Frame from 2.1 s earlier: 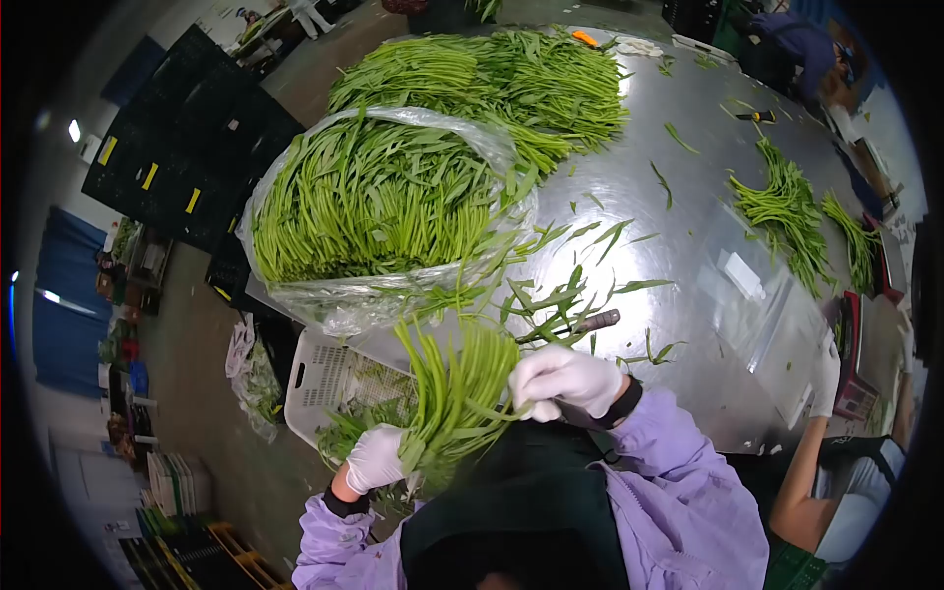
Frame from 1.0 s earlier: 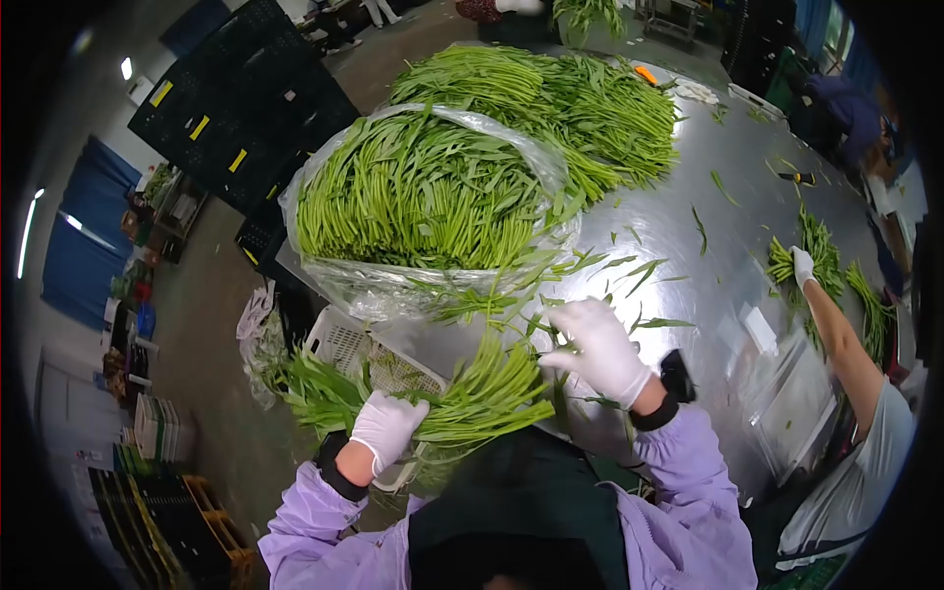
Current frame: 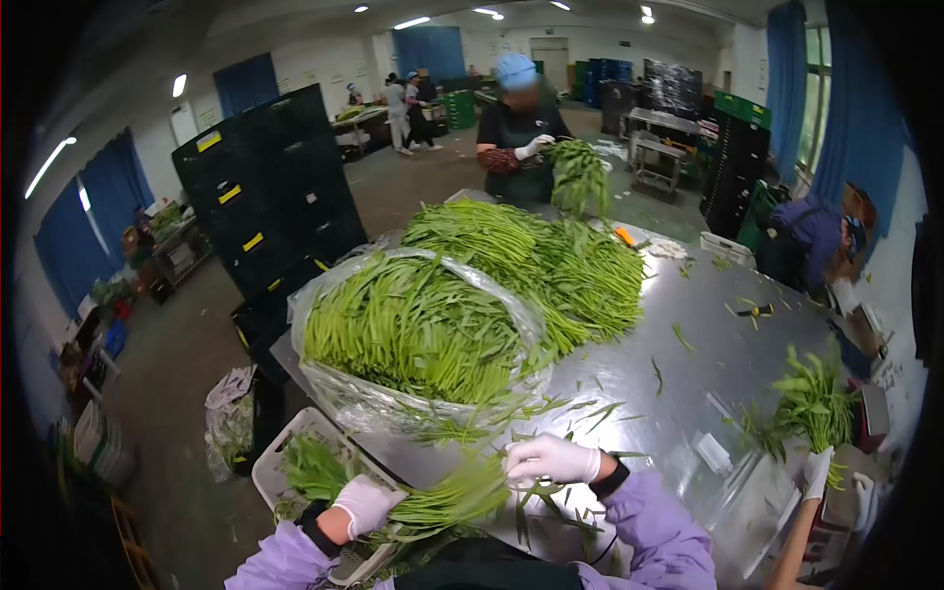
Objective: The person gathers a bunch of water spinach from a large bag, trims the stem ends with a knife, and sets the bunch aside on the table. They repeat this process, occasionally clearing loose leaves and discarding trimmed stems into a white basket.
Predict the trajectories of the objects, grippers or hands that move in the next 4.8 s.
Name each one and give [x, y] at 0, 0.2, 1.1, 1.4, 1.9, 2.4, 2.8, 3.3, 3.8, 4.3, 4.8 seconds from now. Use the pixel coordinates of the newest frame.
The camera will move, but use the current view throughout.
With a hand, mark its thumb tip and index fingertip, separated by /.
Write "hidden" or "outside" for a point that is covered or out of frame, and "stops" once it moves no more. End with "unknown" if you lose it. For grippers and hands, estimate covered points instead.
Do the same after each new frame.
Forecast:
water spinach bunch: [406, 504] [404, 501] [420, 487] [432, 492] [429, 507] [439, 511] [429, 512] [423, 505] [415, 506] [406, 501] [421, 503]
left hand: [385, 512]/[400, 499] [376, 519]/[385, 502] [408, 519]/[408, 497] [418, 527]/[419, 514] [423, 537]/[428, 521] [422, 544]/[428, 529] [408, 550]/[411, 536] [414, 532]/[418, 517] [397, 512]/[407, 505] [395, 504]/[406, 491] [400, 505]/[414, 491]
right hand: [511, 473]/[514, 480] [530, 448]/[534, 429] [497, 418]/[484, 409] [475, 442]/[472, 425] [462, 470]/[466, 441] [470, 477]/[475, 476] [503, 465]/[506, 468] [475, 472]/[476, 457] [501, 479]/[487, 458] [493, 517]/[509, 504] [497, 528]/[501, 523]

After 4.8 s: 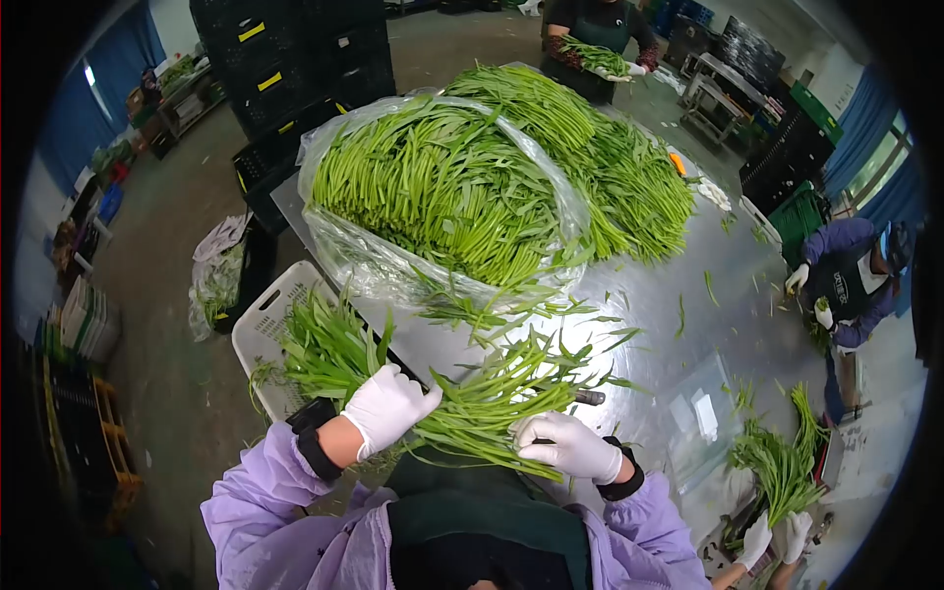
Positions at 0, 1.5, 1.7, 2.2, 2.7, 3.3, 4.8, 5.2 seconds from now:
water spinach bunch: [435, 406] [416, 393] [413, 392] [421, 389] [412, 409] [421, 411] [436, 414] [424, 385]
left hand: [409, 404]/[429, 389] [394, 457]/[413, 417] [386, 458]/[404, 413] [413, 460]/[422, 415] [378, 476]/[401, 424] [388, 480]/[421, 428] [411, 467]/[433, 439] [410, 454]/[426, 414]
right hand: [524, 453]/[529, 448] [507, 390]/[495, 392] [568, 369]/[556, 370] [490, 406]/[487, 409] [532, 365]/[521, 357] [591, 374]/[577, 383] [532, 351]/[539, 350] [521, 428]/[526, 413]

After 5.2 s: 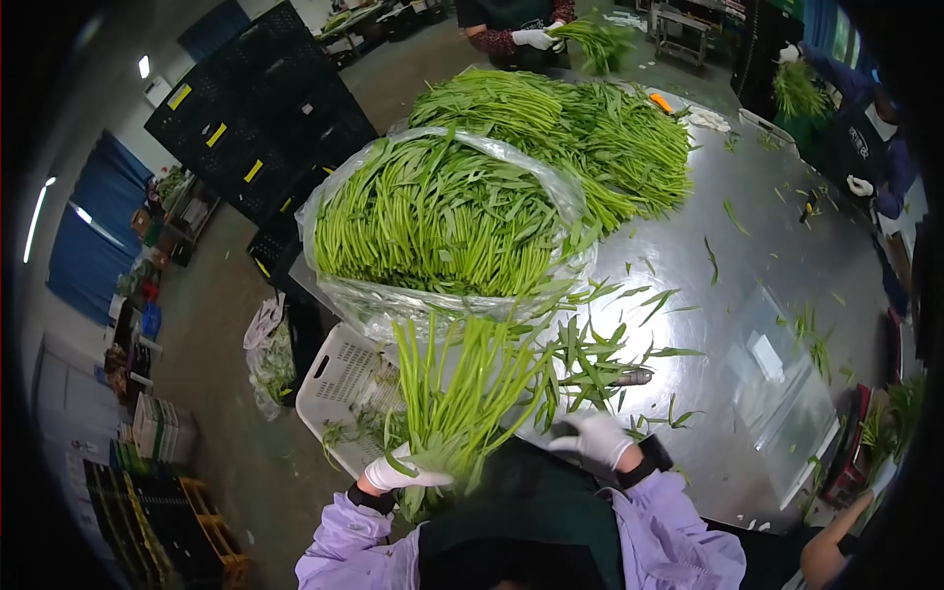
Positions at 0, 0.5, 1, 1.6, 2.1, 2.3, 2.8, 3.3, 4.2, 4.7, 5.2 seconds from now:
water spinach bunch: [450, 416] [499, 441] [492, 451] [481, 434] [489, 425] [488, 428] [482, 454] [495, 411] [499, 350] [504, 356] [512, 362]
left hand: [450, 482]/[459, 442] [476, 489]/[486, 466] [469, 495]/[484, 467] [431, 451]/[429, 400] [513, 443]/[508, 406] [508, 450]/[515, 423] [511, 448]/[521, 436] [480, 418]/[475, 386] [521, 430]/[528, 410] [524, 437]/[530, 417] [532, 447]/[538, 421]
right hand: [559, 433]/[563, 416] [570, 390]/[525, 372] [531, 396]/[518, 344] [532, 361]/[531, 333] [479, 402]/[479, 370] [494, 392]/[485, 365] [520, 435]/[459, 414] [556, 417]/[537, 378] [539, 436]/[543, 412] [513, 459]/[524, 417] [515, 461]/[533, 414]

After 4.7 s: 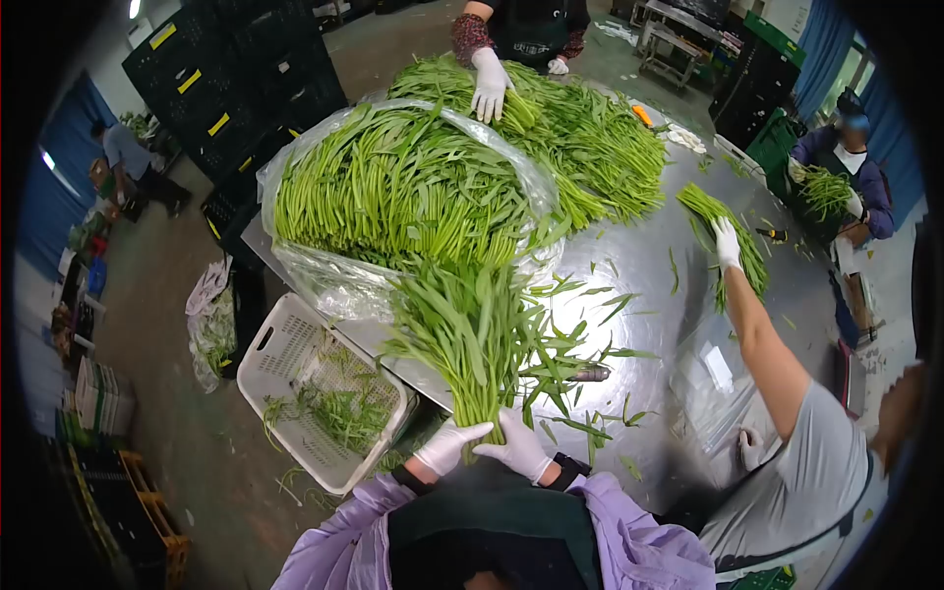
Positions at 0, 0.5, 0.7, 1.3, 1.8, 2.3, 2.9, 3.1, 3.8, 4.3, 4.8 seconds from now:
water spinach bunch: [469, 342] [477, 349] [482, 345] [444, 344] [444, 347] [518, 326] [580, 334] [585, 331] [512, 383] [497, 387] [502, 395]
left hand: [487, 427]/[491, 407] [496, 437]/[500, 411] [497, 439]/[502, 416] [496, 423]/[491, 401] [480, 425]/[480, 411] [486, 424]/[485, 388] [463, 351]/[489, 352] [465, 340]/[491, 341] [415, 359]/[446, 344] [395, 339]/[435, 320] [401, 307]/[442, 301]
right hand: [475, 449]/[487, 406] [477, 451]/[495, 404] [485, 450]/[503, 405] [486, 408]/[492, 395] [491, 440]/[494, 436] [504, 400]/[498, 378] [565, 402]/[545, 384] [576, 412]/[550, 396] [569, 428]/[565, 409] [576, 424]/[577, 397] [570, 431]/[570, 402]

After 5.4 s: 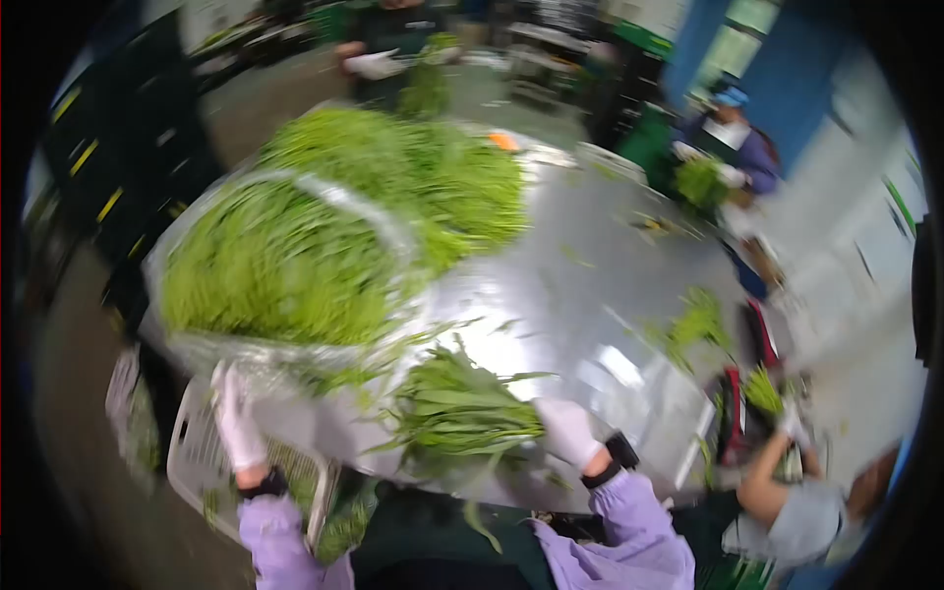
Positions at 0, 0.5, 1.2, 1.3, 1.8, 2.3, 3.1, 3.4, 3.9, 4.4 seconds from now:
water spinach bunch: [465, 413] [612, 317] [654, 281] [653, 276] [659, 293] stops
dark-handled knife: hidden hidden hidden hidden [477, 409] [491, 359] [494, 384] stops
left hand: [229, 387]/[229, 366] [297, 367]/[293, 352] [320, 380]/[316, 372] [321, 390]/[314, 386] [360, 442]/[344, 438] [457, 472]/[469, 435] [204, 279]/[206, 258] [223, 283]/[219, 256] [234, 260]/[243, 240] [221, 250]/[239, 239]
right hand: [531, 427]/[532, 411] [659, 322]/[662, 308] [658, 314]/[675, 300] [659, 307]/[675, 290] [481, 412]/[484, 404] [496, 389]/[503, 378] [253, 300]/[255, 290] [254, 296]/[269, 279] [265, 268]/[266, 264] [258, 276]/[266, 270]

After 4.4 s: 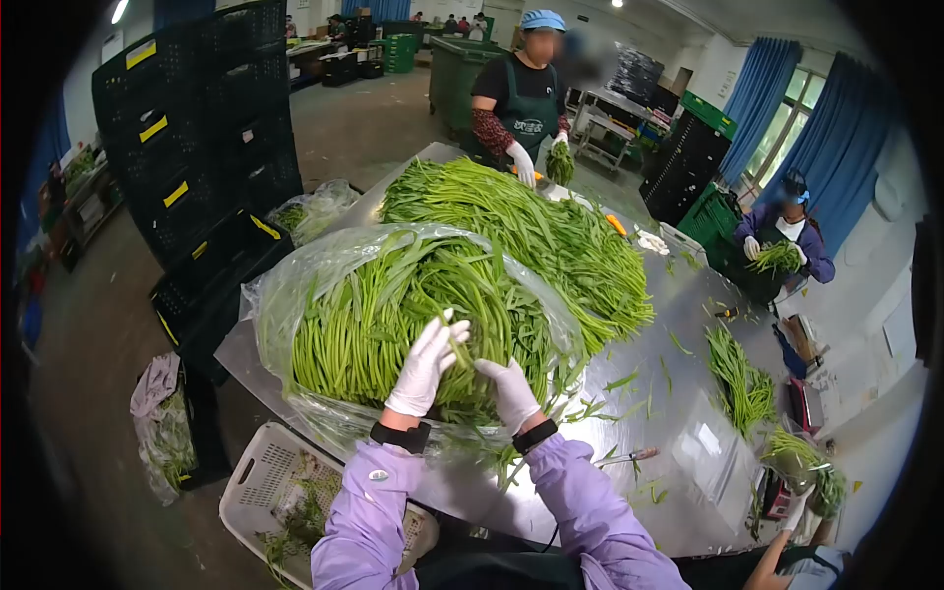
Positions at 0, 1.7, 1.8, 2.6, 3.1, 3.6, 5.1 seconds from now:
water spinach bunch: [465, 332] [543, 421] [554, 444] [606, 516] [488, 583] outside [388, 571]
dark-handled knife: [627, 457] [627, 457] [627, 457] [642, 453] [536, 504] [464, 576] [675, 503]
left hand: [442, 331]/[451, 316] [521, 449]/[525, 442] [554, 495]/[547, 478] [621, 540]/[615, 525] outside/[503, 576] outside [319, 564]/[313, 542]
right hand: [478, 363]/[478, 355] [591, 487]/[599, 462] [618, 496]/[624, 473] [640, 466]/[637, 448] [578, 520]/[557, 518] outside [667, 521]/[671, 519]

